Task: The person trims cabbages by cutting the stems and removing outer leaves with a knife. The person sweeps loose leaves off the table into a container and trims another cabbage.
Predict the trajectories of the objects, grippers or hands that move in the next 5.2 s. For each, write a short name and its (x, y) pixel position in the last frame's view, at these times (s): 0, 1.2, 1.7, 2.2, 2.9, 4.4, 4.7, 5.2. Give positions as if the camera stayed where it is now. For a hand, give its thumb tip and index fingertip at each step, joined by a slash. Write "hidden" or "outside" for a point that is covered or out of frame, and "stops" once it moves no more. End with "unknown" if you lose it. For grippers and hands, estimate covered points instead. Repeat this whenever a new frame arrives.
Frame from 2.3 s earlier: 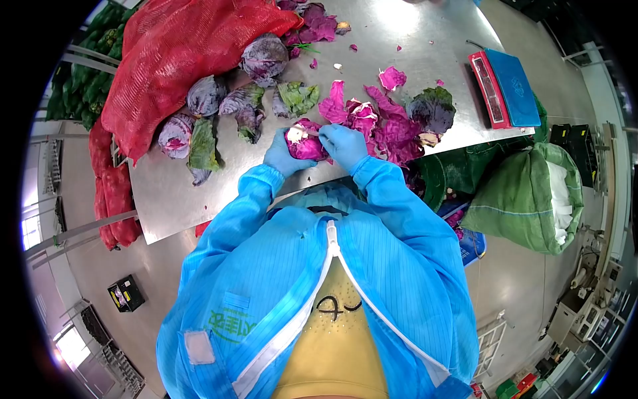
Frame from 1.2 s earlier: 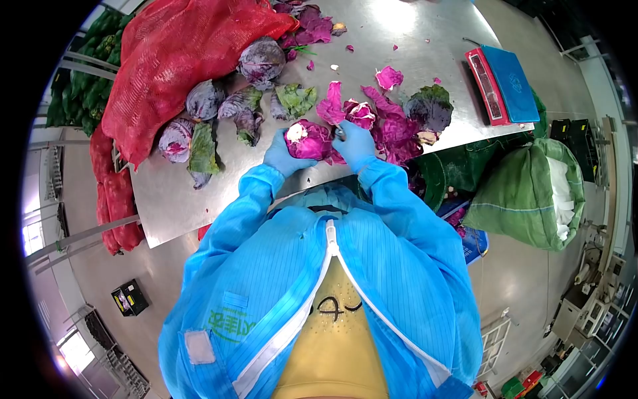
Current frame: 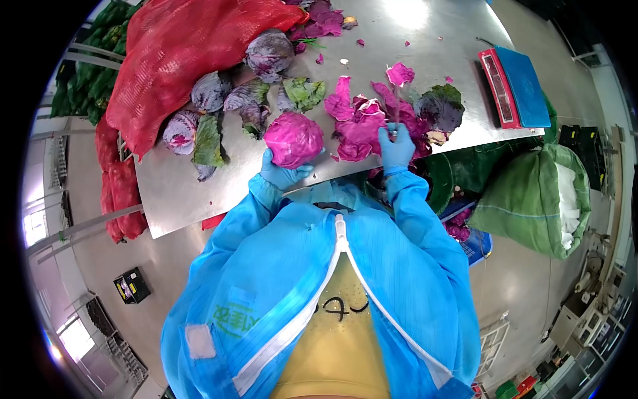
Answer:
peeled red cabbage: (294, 139) (311, 146) (316, 147) (313, 149) (314, 146) (328, 140) (332, 140) (325, 148)
small knife: (392, 112) (345, 115) (348, 133) (334, 152) (322, 142) (339, 122) (340, 122) (344, 111)
left hand: (265, 151)/(305, 136) (305, 153)/(310, 135) (325, 170)/(305, 129) (324, 172)/(294, 129) (326, 168)/(293, 131) (339, 157)/(314, 123) (341, 156)/(316, 122) (336, 165)/(310, 133)
right hand: (379, 129)/(390, 127) (326, 151)/(337, 127) (328, 164)/(341, 143) (334, 163)/(342, 154) (337, 162)/(344, 156) (346, 140)/(350, 128) (351, 137)/(352, 130) (337, 128)/(345, 125)

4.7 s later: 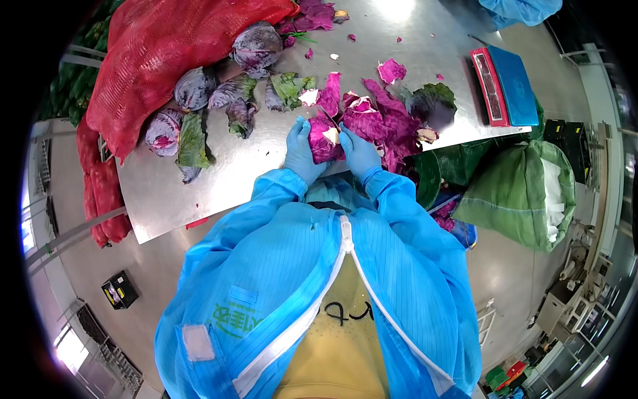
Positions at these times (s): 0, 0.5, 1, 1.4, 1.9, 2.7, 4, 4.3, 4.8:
peeled red cabbage: (324, 139) (316, 147) (306, 149) (313, 145) (298, 144) (295, 137) (276, 151) (287, 143) (287, 145)
small knife: (331, 120) (335, 109) (332, 114) (322, 111) (321, 132) (320, 137) (301, 144) (317, 139) (352, 108)
left hand: (332, 155)/(307, 121) (327, 164)/(301, 132) (320, 169)/(290, 137) (322, 163)/(299, 131) (315, 164)/(279, 133) (312, 156)/(276, 130) (264, 143)/(271, 145) (277, 138)/(286, 133) (297, 164)/(272, 125)
right hand: (342, 136)/(342, 127) (328, 126)/(336, 123) (324, 137)/(332, 138) (333, 132)/(338, 127) (315, 141)/(329, 128) (329, 150)/(336, 146) (299, 165)/(299, 136) (307, 147)/(315, 130) (350, 127)/(359, 115)

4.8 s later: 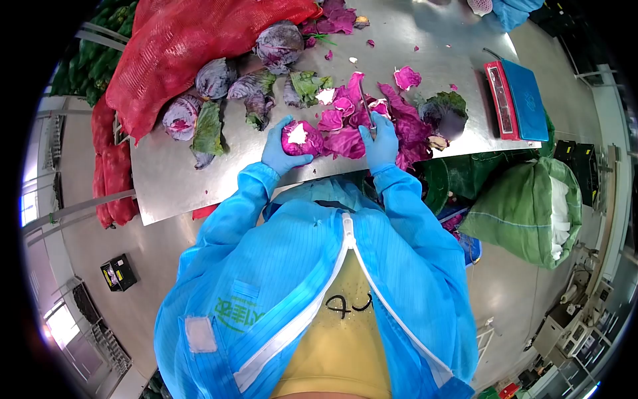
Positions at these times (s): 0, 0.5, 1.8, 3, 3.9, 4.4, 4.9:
peeled red cabbage: (301, 140) (311, 143) (319, 130) (318, 132) (305, 146) (305, 147) (309, 151)
small knife: (367, 110) (324, 136) (331, 123) (324, 119) (332, 110) (310, 123) (317, 114)
left hand: (310, 159)/(288, 119) (316, 165)/(294, 119) (326, 151)/(300, 108) (325, 154)/(300, 112) (311, 168)/(290, 124) (310, 169)/(291, 124) (314, 173)/(294, 133)
right hand: (363, 128)/(373, 116) (326, 149)/(330, 127) (335, 120)/(334, 115) (332, 129)/(333, 121) (323, 124)/(339, 112) (319, 135)/(322, 130) (329, 128)/(331, 123)

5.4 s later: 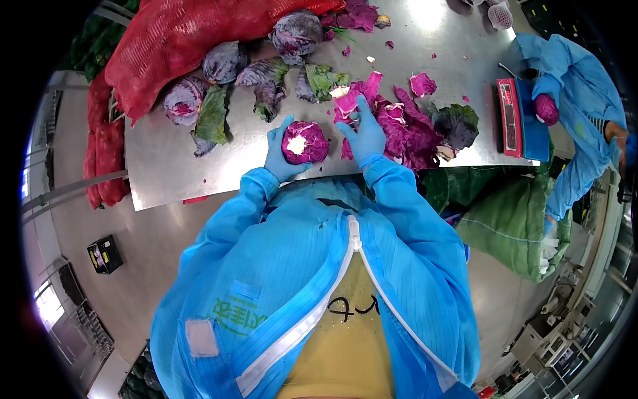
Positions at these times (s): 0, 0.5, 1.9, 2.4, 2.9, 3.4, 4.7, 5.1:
peeled red cabbage: (304, 143) (303, 144) (304, 146) (304, 147) (291, 147) (307, 139) (320, 139) (326, 139)
small knife: (349, 117) (324, 136) (308, 133) (352, 124) (331, 144) (347, 121) (320, 125) (329, 124)
left hand: (310, 166)/(290, 118) (317, 166)/(290, 131) (315, 161)/(299, 127) (313, 162)/(293, 125) (296, 143)/(268, 133) (316, 159)/(295, 119) (330, 160)/(297, 119) (332, 162)/(303, 119)
right hand: (339, 124)/(355, 104) (319, 144)/(321, 130) (321, 147)/(320, 129) (347, 133)/(351, 131) (325, 148)/(327, 140) (344, 136)/(355, 114) (334, 143)/(338, 125) (339, 143)/(344, 130)

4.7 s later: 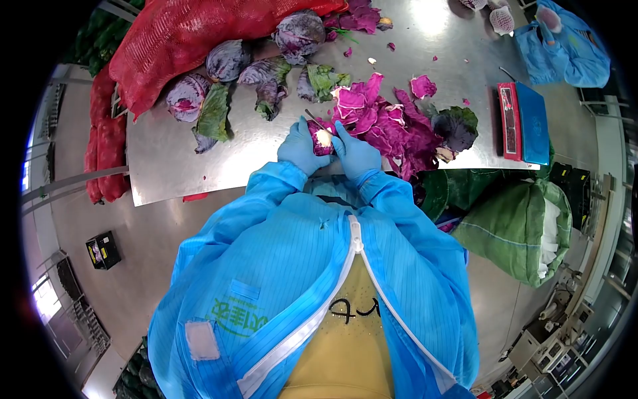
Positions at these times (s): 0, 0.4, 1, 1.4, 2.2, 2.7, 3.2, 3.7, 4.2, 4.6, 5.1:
peeled red cabbage: (320, 138) (326, 138) (325, 145) (321, 147) (322, 146) (309, 150) (297, 143) (299, 140) (303, 136) stops
small knife: (320, 124) (329, 124) (349, 125) (346, 122) (323, 121) (340, 115) (298, 124) (316, 136) (302, 117) (290, 149) (319, 150)
left hand: (330, 159)/(298, 118) (332, 161)/(304, 118) (328, 168)/(306, 122) (324, 171)/(303, 125) (324, 170)/(305, 124) (314, 173)/(292, 130) (302, 165)/(285, 124) (302, 165)/(292, 121) (307, 157)/(292, 118) (312, 156)/(289, 118) (312, 152)/(293, 118)
right hand: (333, 142)/(338, 125) (339, 142)/(344, 129) (340, 132)/(351, 125) (341, 131)/(352, 123) (335, 137)/(336, 128) (333, 124)/(341, 120) (309, 155)/(305, 129) (308, 156)/(314, 140) (307, 147)/(315, 122) (316, 148)/(316, 134) (336, 154)/(341, 149)

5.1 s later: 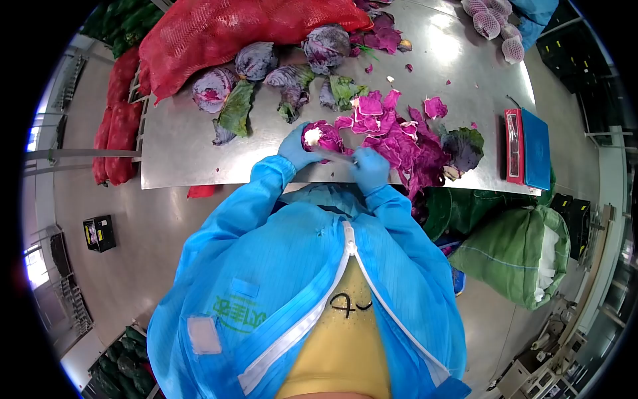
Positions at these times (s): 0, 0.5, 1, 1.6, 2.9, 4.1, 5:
peeled red cabbage: (321, 139) (320, 141) (320, 141) (319, 140) (322, 141) (333, 149) (336, 155)
small knife: (334, 156) (318, 120) (316, 124) (334, 138) (346, 135) (361, 137) (384, 135)
left hand: (327, 157)/(313, 123) (326, 156)/(311, 125) (327, 157)/(317, 127) (330, 157)/(313, 127) (331, 160)/(309, 124) (324, 135)/(333, 139) (331, 143)/(333, 143)
right hand: (349, 161)/(355, 157) (333, 145)/(333, 128) (331, 147)/(332, 131) (333, 144)/(338, 133) (333, 139)/(341, 131) (345, 153)/(358, 126) (374, 140)/(382, 132)

